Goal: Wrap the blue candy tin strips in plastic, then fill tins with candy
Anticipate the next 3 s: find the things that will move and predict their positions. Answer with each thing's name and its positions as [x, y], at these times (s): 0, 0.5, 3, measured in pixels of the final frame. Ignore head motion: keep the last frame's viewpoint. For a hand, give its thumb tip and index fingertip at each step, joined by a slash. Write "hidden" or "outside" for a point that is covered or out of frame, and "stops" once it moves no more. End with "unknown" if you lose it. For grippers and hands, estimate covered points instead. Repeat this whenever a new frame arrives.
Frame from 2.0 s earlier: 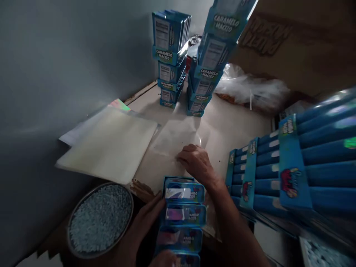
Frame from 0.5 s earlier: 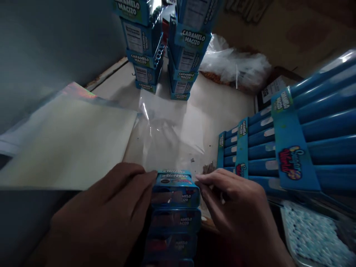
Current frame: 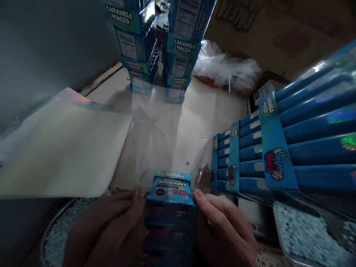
blue candy tin pack: [170, 219] [175, 224] [183, 201]
clear plastic bag: [170, 148] [181, 146] [183, 186]
right hand: [199, 205]/[195, 195] [209, 233]/[207, 219] outside/[208, 204]

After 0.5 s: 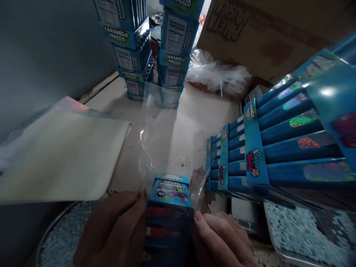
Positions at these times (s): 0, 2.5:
blue candy tin pack: [169, 221] [177, 200]
clear plastic bag: [172, 148] [176, 186]
right hand: [197, 226]/[194, 213] outside/[199, 202]

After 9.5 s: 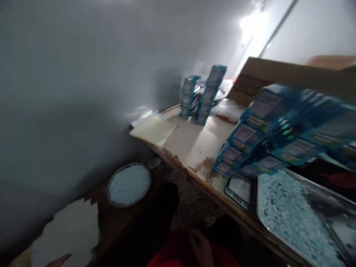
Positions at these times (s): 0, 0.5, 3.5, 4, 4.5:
blue candy tin pack: [273, 108] [273, 108] [218, 109] [215, 171] [215, 171]
right hand: [190, 228]/[190, 228] [208, 222]/[204, 221] [244, 109]/[244, 95] [232, 177]/[236, 168] [222, 154]/[223, 147]

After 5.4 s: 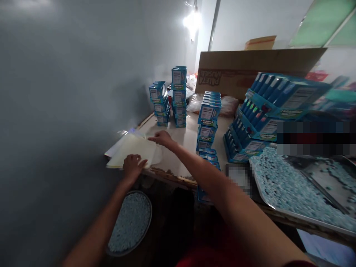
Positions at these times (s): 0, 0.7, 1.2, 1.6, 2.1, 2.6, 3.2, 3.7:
blue candy tin pack: [208, 172] [205, 184] [203, 192] [204, 193] [204, 195] [204, 195] [204, 194] [207, 193]
clear plastic bag: [146, 148] [213, 131] [242, 97] [186, 152] [192, 144] [202, 154] [205, 149] [204, 146]
right hand: [148, 137]/[154, 141] [215, 146]/[213, 151] [215, 130]/[212, 129] [198, 163]/[200, 164] [201, 165]/[204, 166] [216, 176]/[216, 180] [222, 178]/[219, 172] unknown

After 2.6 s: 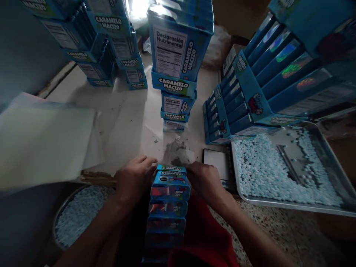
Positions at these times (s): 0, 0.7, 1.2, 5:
blue candy tin pack: [168, 211] [168, 210] [172, 204] [180, 214]
clear plastic bag: [170, 141] [169, 144] [169, 136] [87, 143]
left hand: [157, 163]/[155, 167] [145, 186]/[146, 190] [146, 191]/[146, 188] [170, 196]/[167, 179]
right hand: [188, 170]/[187, 174] [194, 200]/[191, 195] unknown

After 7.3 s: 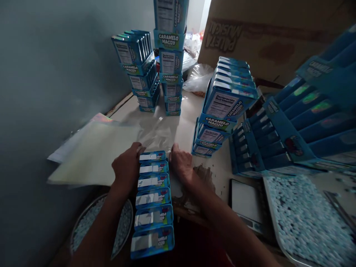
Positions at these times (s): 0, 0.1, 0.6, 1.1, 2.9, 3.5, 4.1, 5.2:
blue candy tin pack: [153, 204] [153, 204] [153, 204] [161, 195] [169, 190] [171, 188] [173, 196] [173, 208]
clear plastic bag: [157, 133] [156, 133] [159, 145] [158, 148] [163, 138] [169, 140] [168, 140] [163, 147]
left hand: [144, 149]/[141, 148] [144, 151]/[143, 149] [152, 163]/[148, 159] [147, 176]/[147, 171] [148, 194]/[151, 182] [153, 170]/[154, 166] [151, 186]/[154, 186] [145, 201]/[150, 197]
right hand: [174, 151]/[174, 151] [173, 152]/[172, 153] [174, 161]/[175, 167] [182, 174]/[174, 166] [188, 169]/[185, 169] [183, 170]/[181, 166] [190, 183]/[184, 184] [190, 191]/[196, 202]

